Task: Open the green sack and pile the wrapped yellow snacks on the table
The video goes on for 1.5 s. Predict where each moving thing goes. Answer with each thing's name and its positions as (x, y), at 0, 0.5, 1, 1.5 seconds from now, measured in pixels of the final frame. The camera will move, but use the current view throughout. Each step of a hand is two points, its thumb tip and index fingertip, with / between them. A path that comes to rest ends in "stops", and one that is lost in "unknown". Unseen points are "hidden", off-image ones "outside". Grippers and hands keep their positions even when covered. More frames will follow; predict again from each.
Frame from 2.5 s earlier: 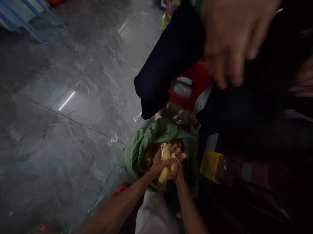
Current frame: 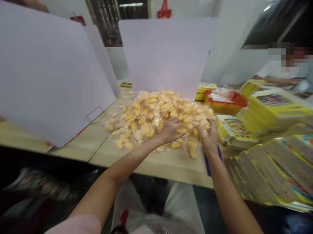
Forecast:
left hand: (185, 131)/(185, 125) (128, 207)/(129, 208) (128, 220)/(130, 220) (134, 216)/(135, 218)
right hand: (198, 125)/(207, 118) (187, 218)/(185, 207) (178, 227)/(176, 215) (180, 228)/(179, 218)

